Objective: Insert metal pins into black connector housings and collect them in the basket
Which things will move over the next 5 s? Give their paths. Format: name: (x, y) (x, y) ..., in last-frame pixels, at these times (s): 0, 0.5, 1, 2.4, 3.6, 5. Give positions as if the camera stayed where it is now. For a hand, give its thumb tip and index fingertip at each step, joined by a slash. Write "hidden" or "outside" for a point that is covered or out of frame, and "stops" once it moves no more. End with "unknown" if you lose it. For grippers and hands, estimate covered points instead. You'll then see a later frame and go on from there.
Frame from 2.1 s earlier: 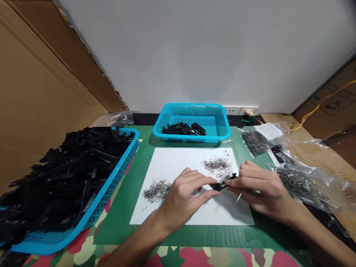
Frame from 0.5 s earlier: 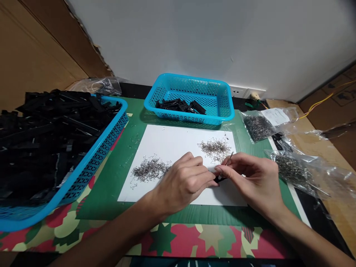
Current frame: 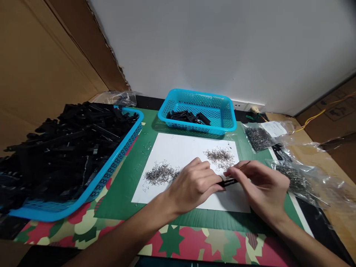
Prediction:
black connector housing: (229, 182) (223, 164) (223, 126) hidden hidden hidden
black connector housing: hidden hidden hidden hidden (216, 149) (218, 162)
left hand: (222, 184)/(218, 184) (210, 168)/(214, 163) (177, 145)/(190, 139) (110, 124)/(106, 125) (216, 156)/(217, 171) (221, 175)/(221, 151)
right hand: (233, 168)/(236, 174) (234, 160)/(228, 161) (230, 133)/(229, 131) (234, 162)/(235, 166) (232, 166)/(230, 169) (244, 157)/(246, 163)

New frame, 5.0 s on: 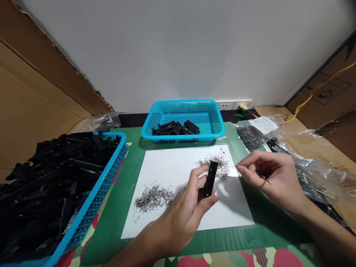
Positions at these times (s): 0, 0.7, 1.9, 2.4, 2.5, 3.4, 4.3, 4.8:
black connector housing: (211, 178) (220, 192) (221, 193) (221, 194) (222, 193) (222, 194) (181, 152) (167, 152)
thin metal rod tool: (265, 178) (244, 185) hidden hidden hidden hidden hidden hidden
left hand: (216, 194)/(212, 164) (223, 205)/(223, 189) (223, 206)/(223, 191) (224, 206)/(223, 190) (223, 206)/(223, 191) (222, 204)/(224, 190) (173, 158)/(183, 156) (159, 154)/(167, 168)
right hand: (237, 169)/(241, 174) (237, 188)/(239, 191) (231, 186)/(237, 195) (231, 188)/(236, 195) (231, 185)/(233, 192) (224, 175)/(234, 176) (235, 173)/(225, 169) (184, 209)/(185, 209)

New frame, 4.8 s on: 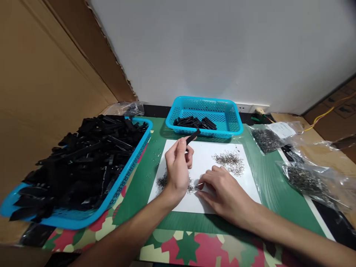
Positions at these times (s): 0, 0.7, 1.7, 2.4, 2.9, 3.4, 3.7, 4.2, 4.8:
black connector housing: (192, 137) (218, 156) (214, 174) (227, 158) (230, 161) (235, 167) (236, 169) (233, 177) (230, 180)
thin metal rod tool: hidden hidden hidden hidden (250, 194) (250, 184) (251, 186) (245, 172) (239, 160)
left hand: (186, 138)/(190, 152) (222, 160)/(223, 161) (226, 181)/(220, 182) (222, 171)/(228, 156) (233, 175)/(226, 154) (229, 170)/(232, 160) (228, 169)/(231, 159) (228, 180)/(229, 176) (227, 185)/(223, 183)
right hand: (199, 192)/(199, 192) (230, 166)/(230, 169) (229, 185)/(227, 189) (241, 172)/(235, 171) (239, 178)/(233, 178) (235, 179)/(234, 179) (243, 175)/(237, 178) (245, 173)/(242, 176) (231, 170)/(234, 168)

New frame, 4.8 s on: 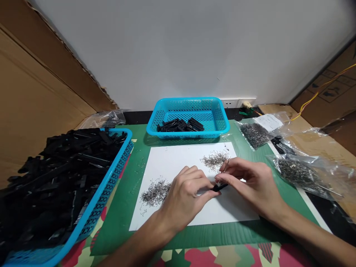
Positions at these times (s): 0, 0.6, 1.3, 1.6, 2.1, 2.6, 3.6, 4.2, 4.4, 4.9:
black connector housing: (219, 187) (215, 188) (216, 170) (207, 159) hidden hidden hidden hidden hidden hidden
thin metal rod tool: (226, 165) (223, 175) hidden hidden hidden hidden hidden hidden hidden hidden
left hand: (218, 192)/(213, 191) (213, 188)/(208, 195) (205, 173)/(206, 165) (193, 159)/(192, 147) (92, 149)/(99, 147) (83, 134)/(80, 139) (212, 169)/(219, 172) (212, 172)/(220, 174) (211, 171)/(219, 174) (207, 167)/(215, 167)
right hand: (219, 176)/(222, 174) (216, 180)/(220, 189) (237, 154)/(228, 151) (220, 160)/(216, 159) (198, 124)/(199, 126) (231, 158)/(230, 162) (232, 166)/(232, 171) (234, 167)/(232, 173) (234, 169)/(230, 173) (226, 174)/(223, 177)

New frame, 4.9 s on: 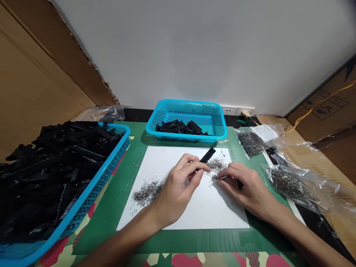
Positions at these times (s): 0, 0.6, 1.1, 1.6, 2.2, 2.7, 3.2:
black connector housing: (206, 158) (206, 160) (214, 170) (215, 170) (217, 191) stops
left hand: (202, 171)/(211, 172) (204, 176)/(210, 174) (209, 187)/(215, 186) (208, 186)/(217, 184) (221, 208)/(220, 202) (218, 205)/(220, 203) (219, 206)/(220, 203)
right hand: (221, 180)/(218, 182) (217, 183)/(216, 190) (219, 180)/(221, 189) (229, 182)/(225, 186) (228, 185)/(233, 193) (229, 188)/(227, 192) (229, 188)/(230, 192)

